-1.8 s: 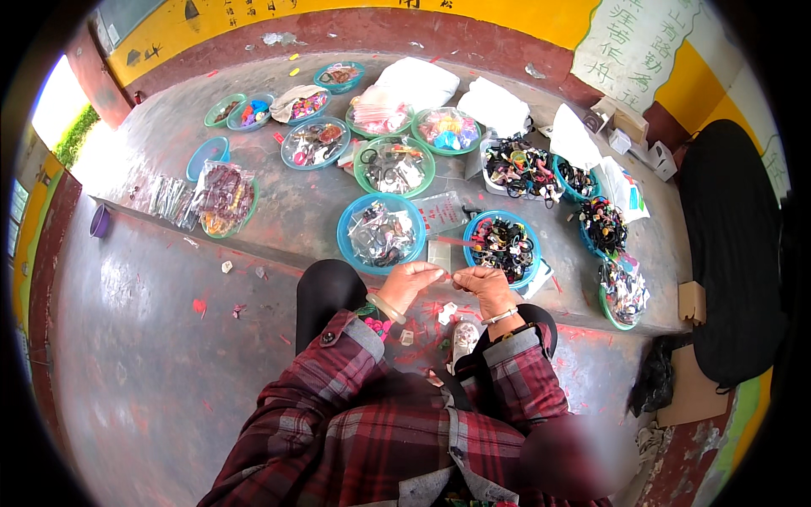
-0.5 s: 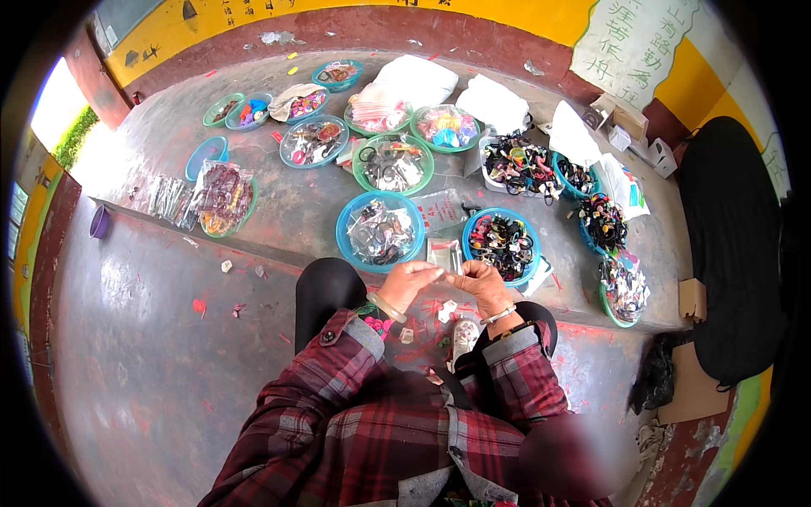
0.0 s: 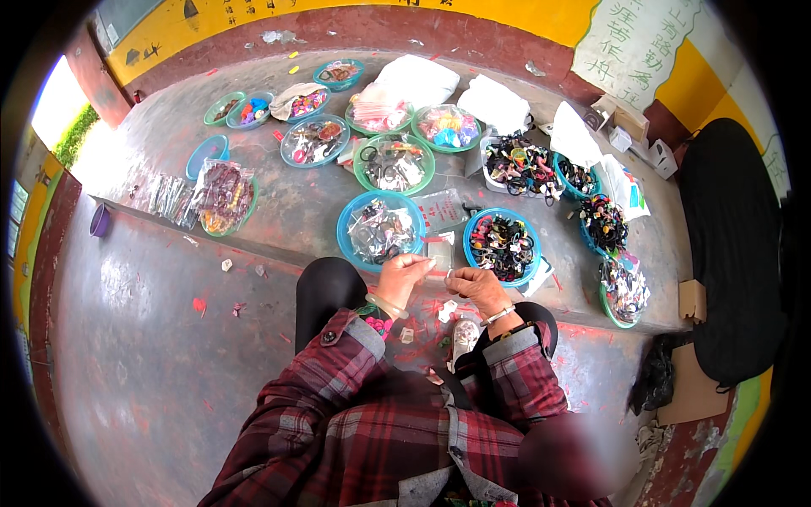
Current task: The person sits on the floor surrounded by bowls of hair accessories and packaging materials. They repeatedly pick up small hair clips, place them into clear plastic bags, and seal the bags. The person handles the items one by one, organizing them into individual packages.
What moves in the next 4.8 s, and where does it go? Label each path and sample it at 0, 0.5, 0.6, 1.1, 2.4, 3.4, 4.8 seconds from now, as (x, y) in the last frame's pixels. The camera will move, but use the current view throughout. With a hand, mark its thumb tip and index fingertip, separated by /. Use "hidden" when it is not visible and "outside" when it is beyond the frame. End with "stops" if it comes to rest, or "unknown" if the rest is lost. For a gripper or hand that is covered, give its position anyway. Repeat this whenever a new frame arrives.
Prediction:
small clear plastic bag: (438, 255) (443, 254) (444, 252) (441, 253) (446, 263) (445, 260) (446, 281)
thin red adhesive backing strip: (435, 240) (443, 236) (442, 235) (440, 231) (457, 243) (453, 242) hidden
left hand: (430, 265)/(432, 265) (441, 277)/(445, 272) (443, 279)/(448, 274) (438, 274)/(438, 273) (431, 263)/(439, 265) (439, 274)/(438, 274) (442, 281)/(442, 278)
right hand: (448, 281)/(448, 281) (453, 275)/(454, 280) (453, 275)/(455, 280) (457, 267)/(461, 270) (459, 275)/(452, 283) (452, 277)/(449, 277) (456, 279)/(453, 266)

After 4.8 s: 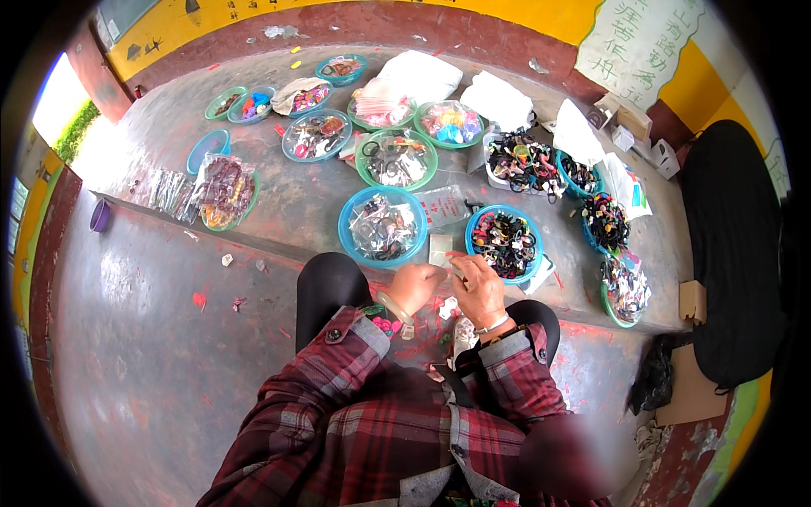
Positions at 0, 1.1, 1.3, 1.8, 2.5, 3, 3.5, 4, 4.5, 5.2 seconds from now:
small clear plastic bag: (449, 278) (448, 277) (452, 277) (452, 273) (451, 273) (447, 270) (443, 273) (442, 259) stops
left hand: (444, 277)/(444, 275) (438, 271)/(440, 270) (440, 269)/(445, 266) (439, 264)/(448, 263) (436, 262)/(447, 259) (430, 258)/(437, 255) (440, 269)/(446, 268) (432, 252)/(435, 246) (430, 247)/(432, 243) (437, 245)/(437, 243)
right hand: (458, 276)/(456, 263) (458, 275)/(454, 275) (464, 270)/(458, 270) (466, 264)/(458, 270) (470, 258)/(452, 269) (463, 270)/(458, 265) (448, 287)/(445, 282) (462, 275)/(452, 264) (511, 259)/(516, 255) (520, 248)/(520, 249)

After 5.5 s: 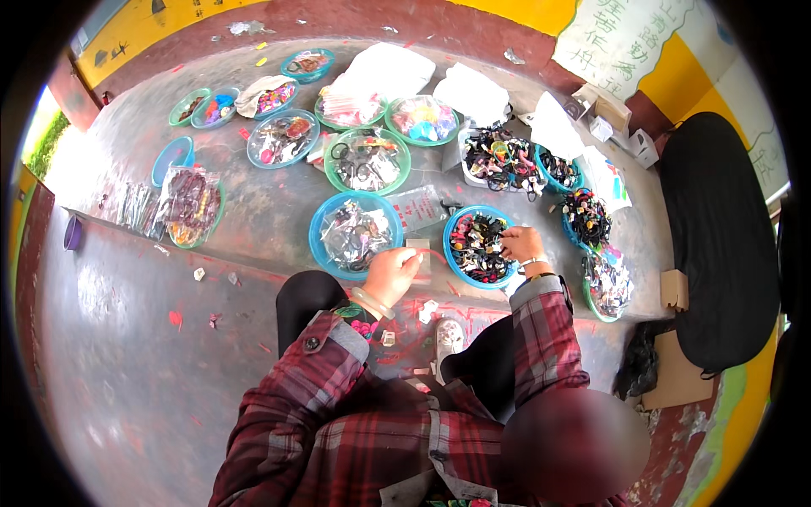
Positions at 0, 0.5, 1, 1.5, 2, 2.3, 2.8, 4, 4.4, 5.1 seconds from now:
black hair tie with charm: hidden (450, 250) (436, 264) (437, 267) (431, 275) (431, 274) (431, 274) (434, 280) (428, 281) (420, 274)
right hand: (502, 241)/(501, 237) (462, 250)/(460, 244) (447, 263)/(447, 257) (453, 264)/(446, 255) (442, 273)/(436, 268) (453, 266)/(436, 257) (457, 268)/(438, 260) (439, 264)/(439, 260) (441, 260)/(435, 261) (450, 253)/(450, 249)

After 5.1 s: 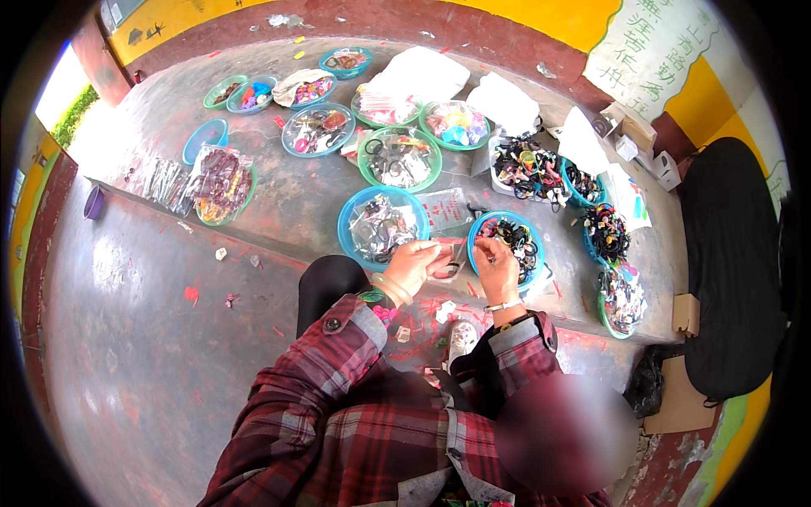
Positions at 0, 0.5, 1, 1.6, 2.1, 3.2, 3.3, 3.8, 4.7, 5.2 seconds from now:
small clear plastic bag: (447, 259) (449, 271) (451, 272) (451, 275) (450, 273) (451, 274) (451, 274) (442, 265) (444, 268) (446, 271)
thin red adhesive backing strip: (451, 240) hidden hidden hidden hidden hidden hidden (472, 258) (547, 378) hidden
left hand: (438, 248)/(447, 248) (450, 263)/(457, 261) (452, 270)/(455, 267) (450, 273)/(454, 270) (448, 264)/(454, 264) (452, 271)/(456, 268) (452, 270)/(455, 268) (443, 256)/(452, 259) (436, 255)/(444, 256) (436, 259)/(444, 261)
right hand: (475, 251)/(475, 248) (462, 261)/(461, 256) (460, 266)/(461, 264) (458, 269)/(461, 270) (466, 263)/(464, 254) (463, 266)/(465, 266) (465, 265)/(466, 264) (489, 249)/(488, 249) (545, 376)/(552, 375) (583, 368)/(571, 363)

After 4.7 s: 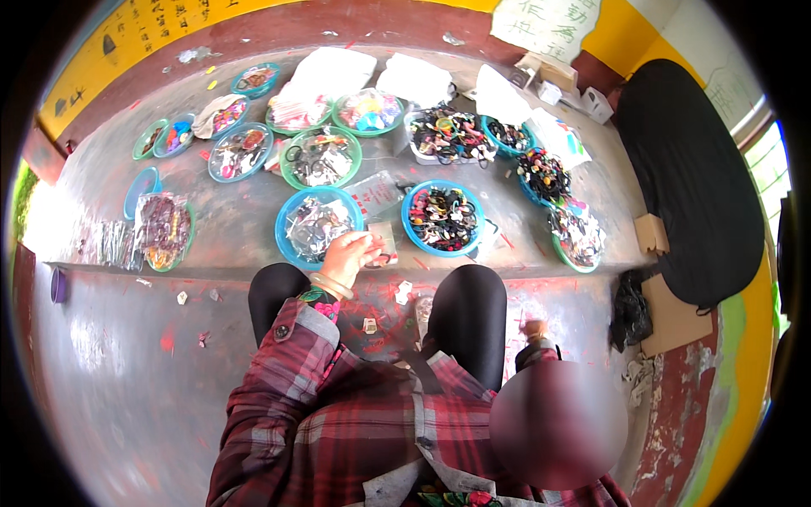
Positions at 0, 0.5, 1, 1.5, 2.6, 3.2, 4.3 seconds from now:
small clear plastic bag: (379, 248) (378, 250) (375, 250) (381, 254) (400, 279) (403, 282) (400, 268)
black hair tie with charm: (378, 259) (376, 262) (373, 263) (382, 265) (402, 286) (405, 292) (401, 272)
left hand: (367, 238)/(375, 237) (368, 242)/(377, 242) (366, 244)/(377, 245) (373, 245)/(383, 246) (387, 262)/(394, 260) stops
right hand: (519, 328)/(527, 326) (551, 309)/(538, 308) (545, 320)/(531, 322) (534, 275)/(528, 279) (410, 259)/(408, 261) (414, 265)/(407, 260) (410, 263)/(407, 250)

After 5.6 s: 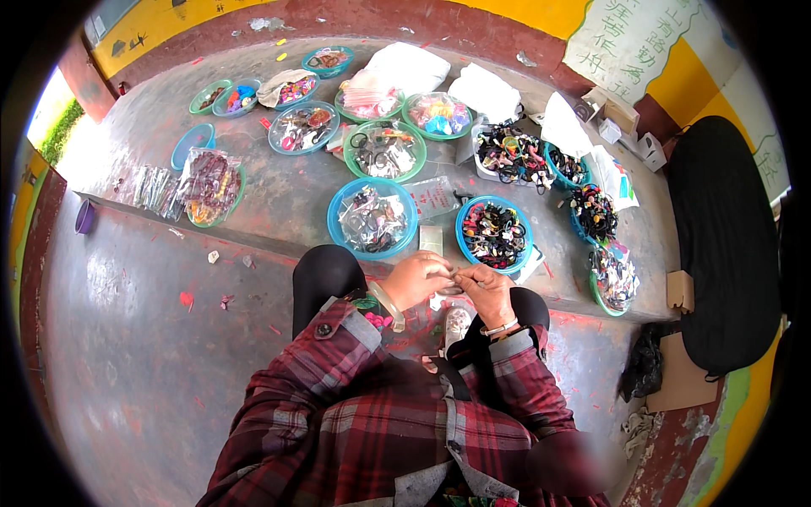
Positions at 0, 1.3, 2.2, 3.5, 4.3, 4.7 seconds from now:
small clear plastic bag: (451, 281) (459, 287) (373, 220) (373, 220) (373, 220) hidden
black hair tie with charm: (450, 286) (459, 287) (375, 221) (375, 221) (375, 221) hidden
left hand: (449, 281)/(449, 274) (452, 284)/(455, 287) (368, 251)/(371, 255) (367, 236)/(376, 250) (353, 235)/(358, 255) (371, 203)/(377, 222)
right hand: (459, 278)/(456, 276) (489, 261)/(482, 263) (472, 256)/(464, 260) (461, 268)/(453, 272) (432, 319)/(427, 319) (454, 296)/(451, 298)

